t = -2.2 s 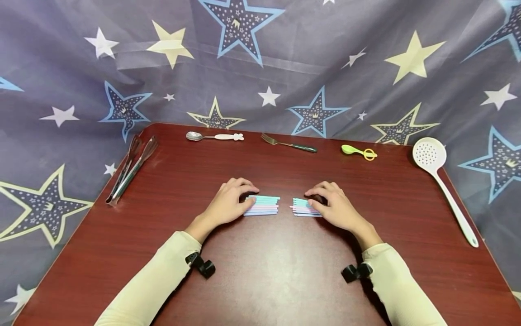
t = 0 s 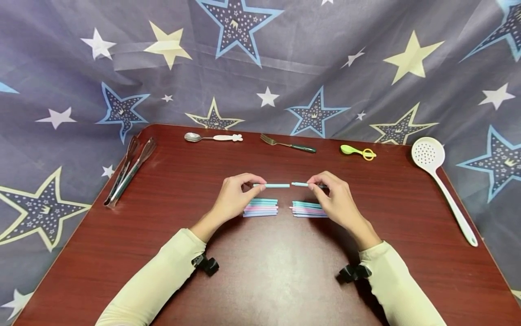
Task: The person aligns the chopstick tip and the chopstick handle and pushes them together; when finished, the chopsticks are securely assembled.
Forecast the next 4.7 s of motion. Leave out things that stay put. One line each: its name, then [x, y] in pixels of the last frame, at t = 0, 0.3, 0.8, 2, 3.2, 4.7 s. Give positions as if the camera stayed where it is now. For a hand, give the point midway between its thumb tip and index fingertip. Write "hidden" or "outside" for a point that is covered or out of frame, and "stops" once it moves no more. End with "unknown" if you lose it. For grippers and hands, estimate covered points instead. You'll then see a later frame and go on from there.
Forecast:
teal chopstick tip: [308, 185] [306, 187] [306, 188] [304, 188] [305, 190] [302, 195]
left hand: [260, 185] [260, 185] [260, 185] [259, 185] [262, 188] [265, 195]
right hand: [303, 185] [302, 186] [301, 187] [300, 187] [298, 189] [291, 196]

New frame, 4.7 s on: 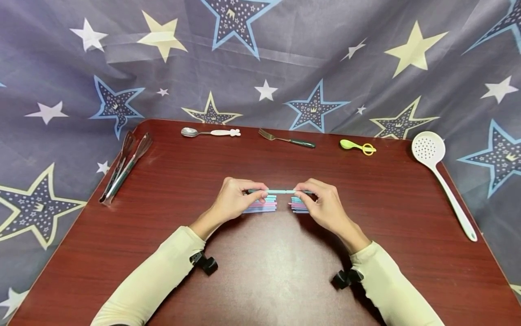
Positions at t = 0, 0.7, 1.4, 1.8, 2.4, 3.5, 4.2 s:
teal chopstick handle: [269, 192] [269, 191] [270, 192] [265, 187] [257, 176] [230, 150] [229, 152]
teal chopstick tip: [301, 192] [299, 191] [296, 193] [297, 189] [290, 181] [255, 149] [255, 151]
left hand: [263, 192] [264, 192] [263, 194] [258, 188] [241, 175] [212, 149] [213, 150]
right hand: [289, 192] [288, 191] [286, 193] [291, 190] [299, 183] [303, 199] [303, 200]

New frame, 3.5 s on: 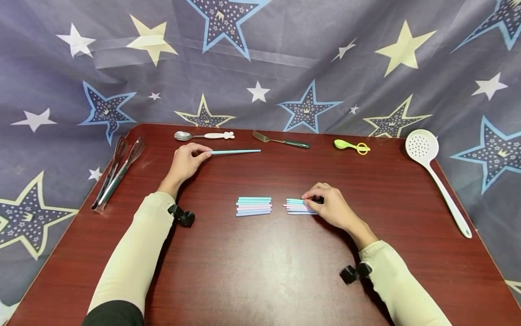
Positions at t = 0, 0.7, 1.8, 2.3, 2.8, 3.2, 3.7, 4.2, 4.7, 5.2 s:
teal chopstick handle: [255, 197] [255, 197] [255, 197] [253, 199] [251, 191] [262, 182] [263, 183] [265, 185] stops
teal chopstick tip: [299, 199] [299, 199] [299, 199] [301, 200] [304, 194] [309, 182] [302, 183] [301, 184] [299, 185] [296, 187]
left hand: [206, 152] [207, 153] [244, 195] [244, 199] [242, 189] [251, 181] [252, 183] [254, 185] [255, 186] [257, 188]
right hand: [298, 200] [297, 201] [298, 201] [298, 202] [303, 194] [304, 183] [298, 184] [297, 186] [295, 187] [292, 189]

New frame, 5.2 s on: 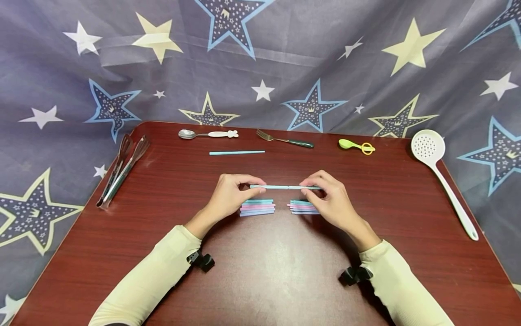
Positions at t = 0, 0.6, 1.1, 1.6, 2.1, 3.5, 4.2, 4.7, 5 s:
teal chopstick handle: [269, 187] [269, 188] [268, 190] [251, 178] [226, 160] stops
teal chopstick tip: [304, 187] [302, 189] [301, 191] [286, 180] [255, 157] stops
left hand: [261, 187] [262, 189] [261, 189] [241, 177] [216, 160] [216, 159] [237, 170] [253, 197] [253, 202]
right hand: [296, 189] [296, 190] [294, 191] [304, 186] [302, 201] stops

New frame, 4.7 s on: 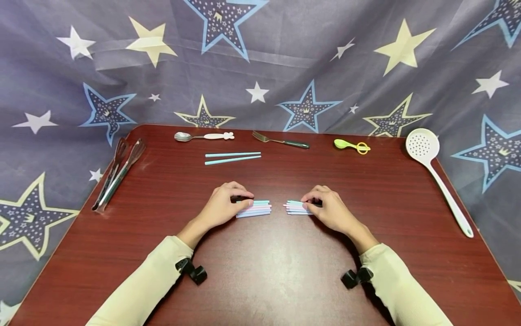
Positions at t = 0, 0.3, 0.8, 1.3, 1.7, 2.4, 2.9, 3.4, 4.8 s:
teal chopstick handle: [256, 201] [256, 201] [252, 201] [252, 193] [257, 179] [259, 183] stops
teal chopstick tip: [300, 202] [300, 202] [302, 202] [305, 197] [304, 181] [301, 183] [298, 186] stops
left hand: [248, 199] [249, 203] [248, 201] [249, 192] [254, 180] [255, 183] stops
right hand: [297, 203] [297, 204] [298, 203] [300, 196] [298, 182] [295, 183] [292, 186] stops

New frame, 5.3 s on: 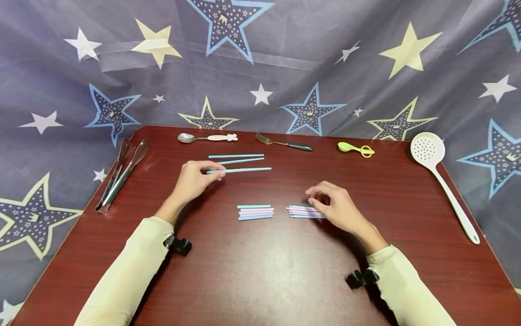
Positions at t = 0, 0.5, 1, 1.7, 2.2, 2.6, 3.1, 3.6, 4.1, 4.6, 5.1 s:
teal chopstick handle: [254, 206] [254, 206] [254, 206] [254, 206] [254, 206] [256, 205] [254, 199] [260, 186] [264, 184] [266, 187] [267, 187]
teal chopstick tip: [305, 206] [305, 206] [305, 206] [305, 206] [305, 206] [304, 206] [308, 200] [310, 187] [308, 186] [305, 187] [304, 189]
left hand: [221, 171] [216, 167] [219, 168] [249, 194] [252, 206] [252, 205] [251, 198] [256, 185] [261, 183] [263, 186] [264, 187]
right hand: [302, 198] [299, 208] [299, 208] [299, 208] [298, 208] [299, 207] [300, 201] [303, 188] [302, 188] [297, 188] [295, 190]

